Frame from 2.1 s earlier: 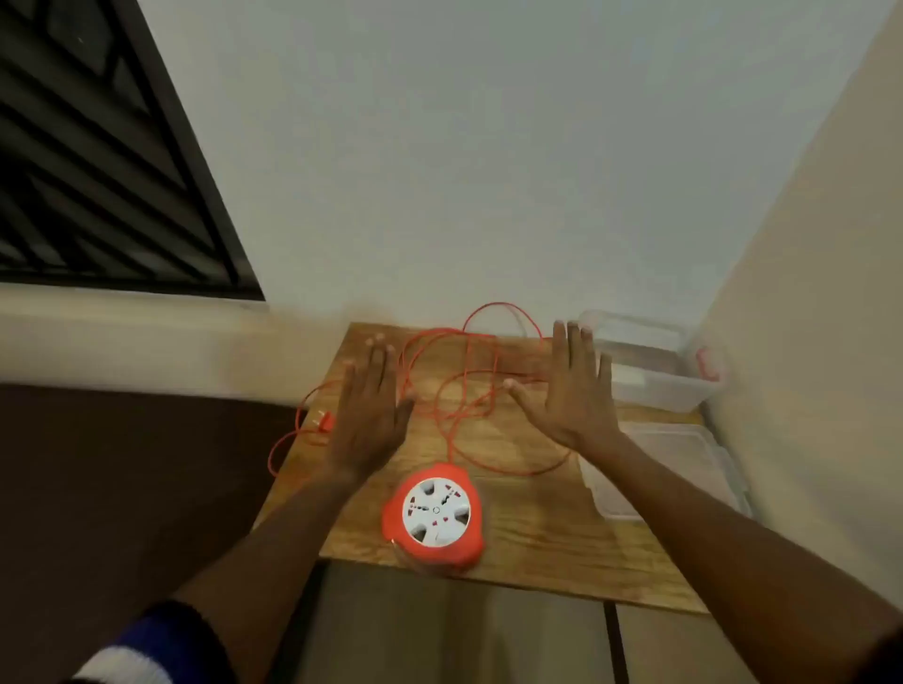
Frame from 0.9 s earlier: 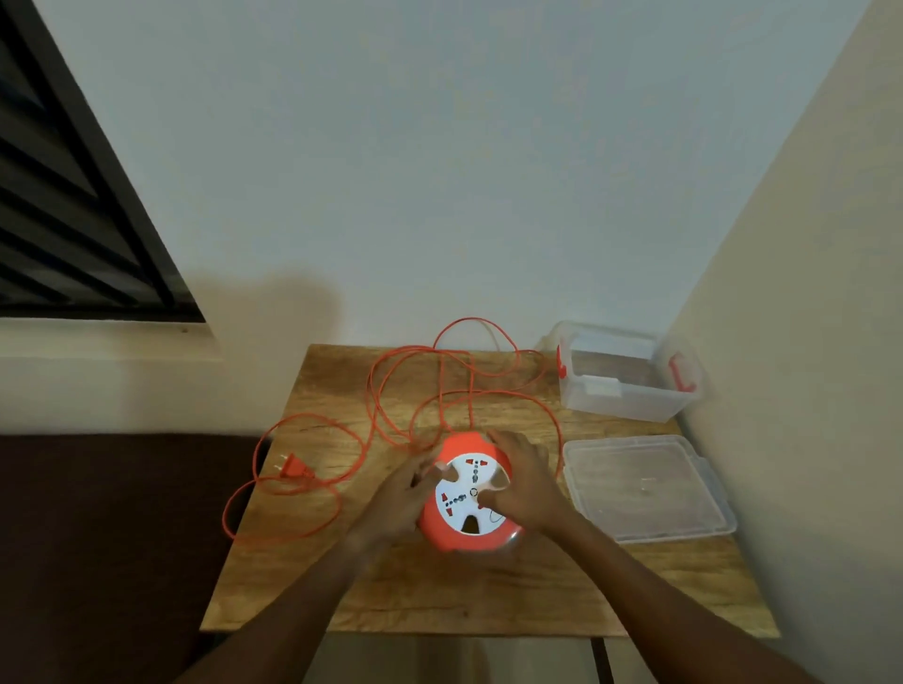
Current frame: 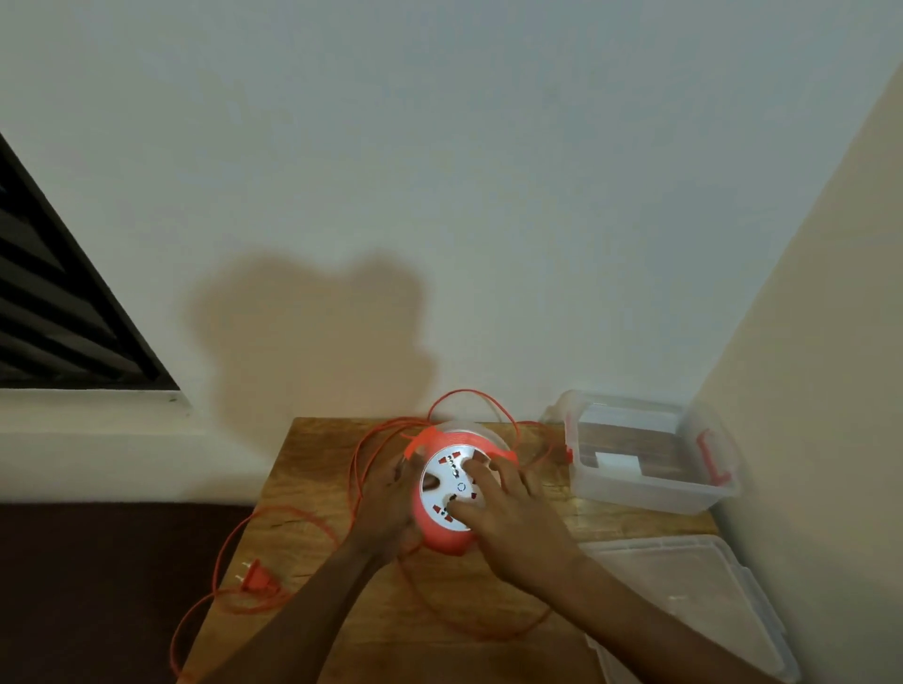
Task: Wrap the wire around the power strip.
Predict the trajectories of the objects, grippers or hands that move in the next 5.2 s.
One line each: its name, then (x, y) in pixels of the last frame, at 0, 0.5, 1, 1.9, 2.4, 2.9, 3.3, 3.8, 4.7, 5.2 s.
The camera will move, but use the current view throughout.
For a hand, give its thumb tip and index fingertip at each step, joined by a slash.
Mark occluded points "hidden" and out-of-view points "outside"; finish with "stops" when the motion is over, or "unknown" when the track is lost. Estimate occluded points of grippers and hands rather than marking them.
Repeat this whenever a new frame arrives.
round red and white extension reel with cord: (460, 488) (440, 489) (449, 489) (453, 482) (446, 490) (445, 458) (443, 461) (441, 486) (437, 459) (438, 475)
left hand: (425, 444)/(444, 453) (422, 454)/(442, 452) (447, 427)/(456, 436) (453, 413)/(458, 422) (443, 419)/(454, 427) (436, 392)/(448, 400) (435, 391)/(449, 403) (446, 409)/(456, 422) (433, 389)/(445, 396) (443, 399)/(454, 412)
right hand: (494, 556)/(458, 512) (467, 550)/(432, 480) (475, 552)/(446, 475) (501, 498)/(456, 486) (480, 522)/(445, 511) (457, 491)/(449, 425) (489, 489)/(459, 473) (476, 500)/(422, 494) (473, 503)/(453, 460) (498, 507)/(455, 497)

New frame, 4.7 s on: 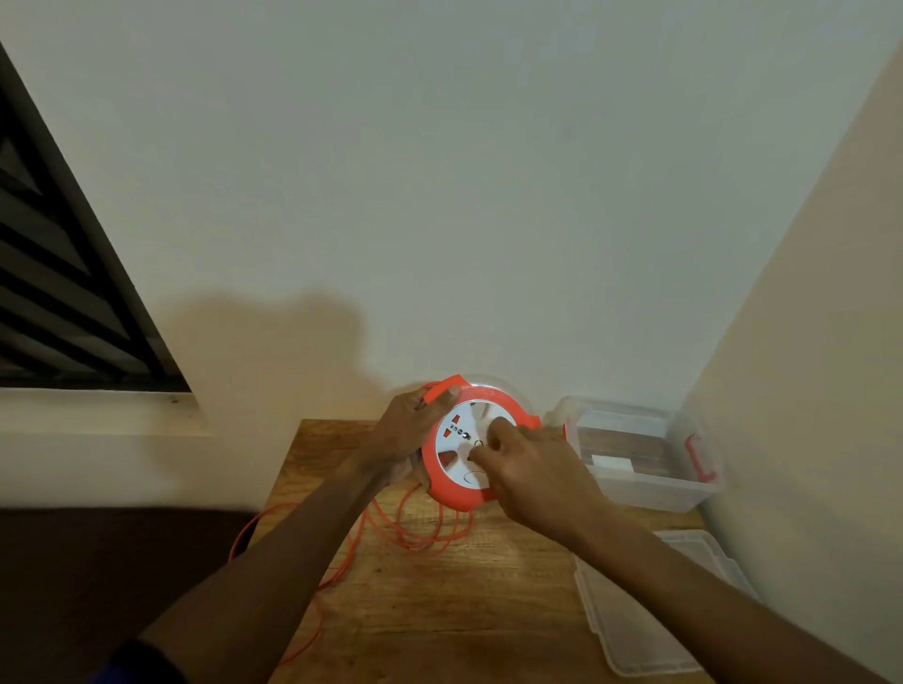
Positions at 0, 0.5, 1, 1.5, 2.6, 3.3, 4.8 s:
left hand: (461, 385)/(469, 393) (470, 394)/(477, 408) (464, 391)/(472, 406) (455, 371)/(464, 382) (470, 393)/(475, 408) (474, 393)/(482, 407) (473, 383)/(484, 400)
right hand: (497, 490)/(479, 450) (520, 494)/(481, 484) (490, 464)/(441, 443) (463, 458)/(480, 389) (498, 472)/(442, 451) (531, 487)/(493, 477) (527, 478)/(494, 474)

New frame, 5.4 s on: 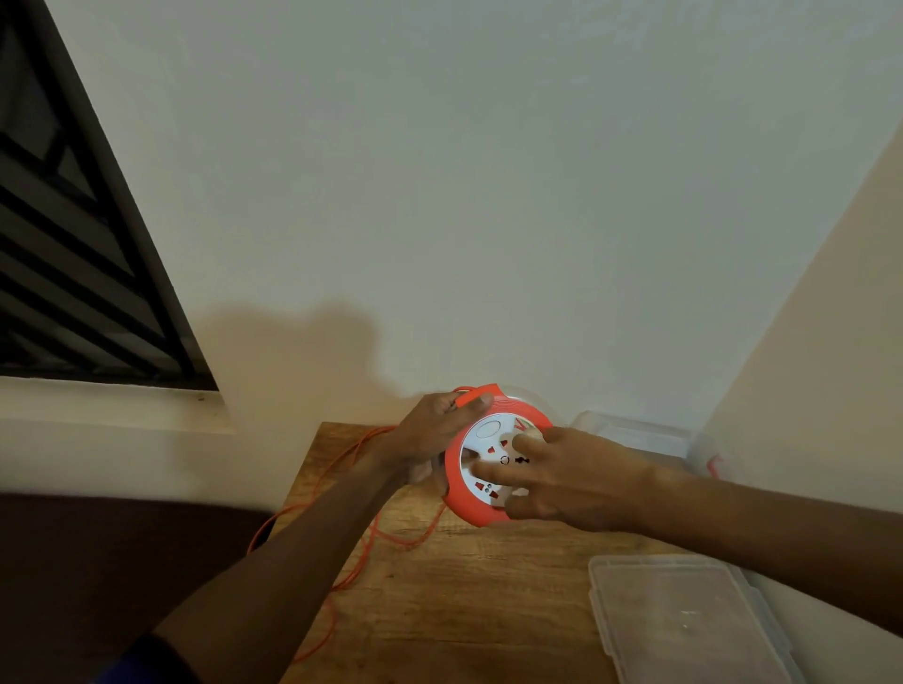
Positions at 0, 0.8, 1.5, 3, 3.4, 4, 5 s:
round red and white extension reel with cord: (498, 457) (495, 438) (506, 437) (486, 430) (496, 448) (502, 454) (489, 476)
left hand: (489, 394)/(499, 413) (483, 378)/(492, 391) (495, 369)/(502, 388) (478, 363)/(482, 379) (489, 381)/(494, 394) (497, 389)/(500, 408) (483, 417)/(489, 434)
right hand: (541, 492)/(505, 492) (510, 470)/(474, 427) (535, 481)/(517, 468) (531, 501)/(498, 467) (529, 509)/(505, 488) (492, 475)/(495, 418) (508, 502)/(459, 456)

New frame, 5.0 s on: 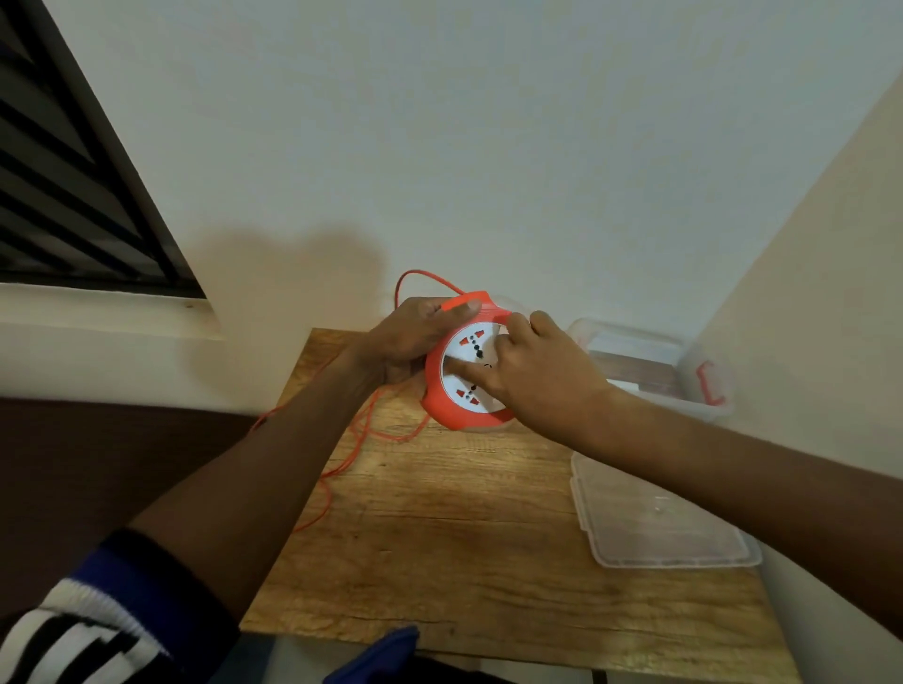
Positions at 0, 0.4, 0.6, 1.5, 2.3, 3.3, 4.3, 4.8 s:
round red and white extension reel with cord: (478, 364) (470, 360) (466, 360) (464, 363) (451, 370) (461, 356) (462, 341) (474, 344)
left hand: (474, 305)/(481, 325) (455, 301)/(462, 318) (453, 302)/(464, 321) (456, 305)/(465, 320) (458, 307)/(466, 327) (473, 301)/(480, 309) (449, 286)/(459, 306) (452, 287)/(463, 306)
right hand: (497, 388)/(448, 342) (448, 401)/(484, 321) (490, 394)/(473, 354) (478, 372)/(431, 346) (500, 400)/(460, 390) (487, 397)/(426, 377) (480, 371)/(472, 328) (471, 347)/(499, 347)

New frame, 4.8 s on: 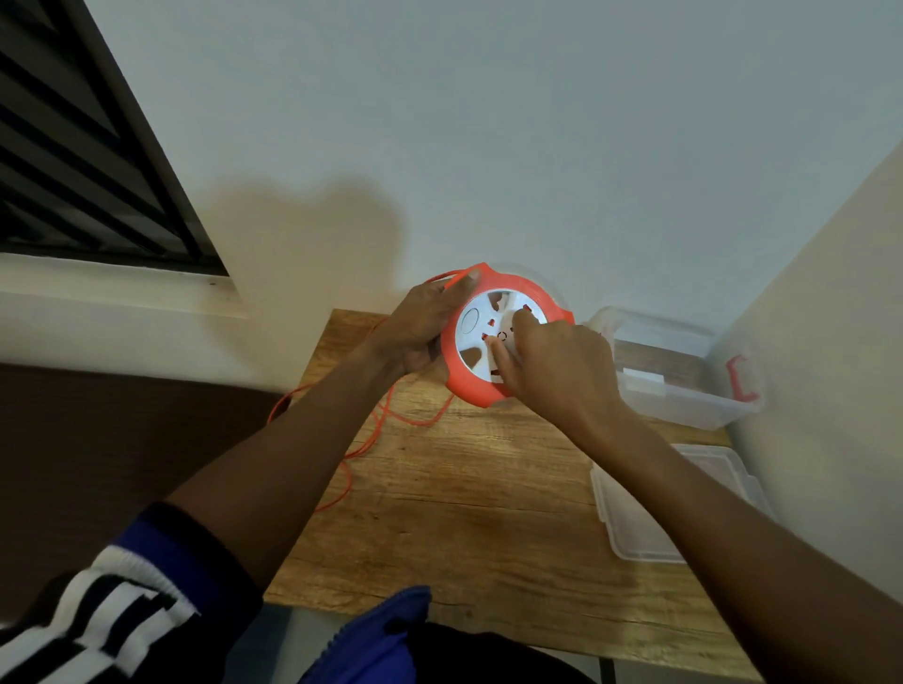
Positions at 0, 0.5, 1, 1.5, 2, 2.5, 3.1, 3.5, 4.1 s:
round red and white extension reel with cord: (502, 334) (487, 341) (486, 329) (486, 337) (482, 354) (491, 335) (490, 345) (488, 353) (485, 357)
left hand: (481, 275)/(491, 293) (479, 280)/(490, 293) (470, 275)/(476, 299) (473, 278)/(484, 300) (487, 297)/(492, 318) (479, 278)/(489, 292) (485, 287)/(492, 303) (484, 297)/(490, 315) (465, 308)/(471, 315)
right hand: (499, 338)/(529, 338) (519, 369)/(457, 344) (475, 350)/(493, 289) (511, 383)/(480, 362) (507, 392)/(472, 384) (504, 363)/(462, 315) (529, 384)/(505, 351) (526, 402)/(493, 388) (503, 382)/(459, 375)

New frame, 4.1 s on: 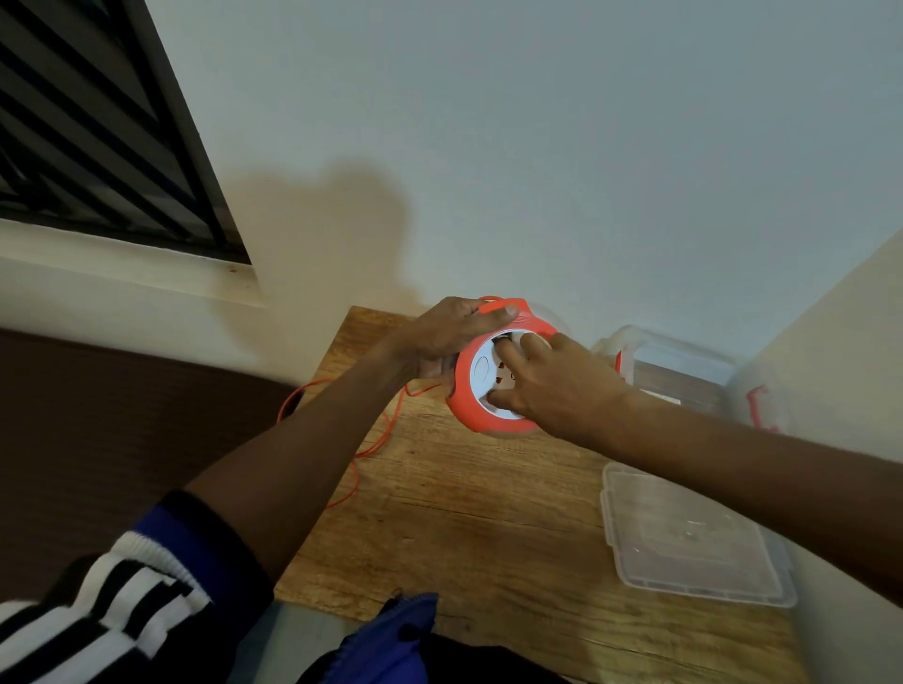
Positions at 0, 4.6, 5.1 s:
right hand: (524, 395)/(480, 384) (400, 331)/(414, 328) (393, 372)/(392, 365)

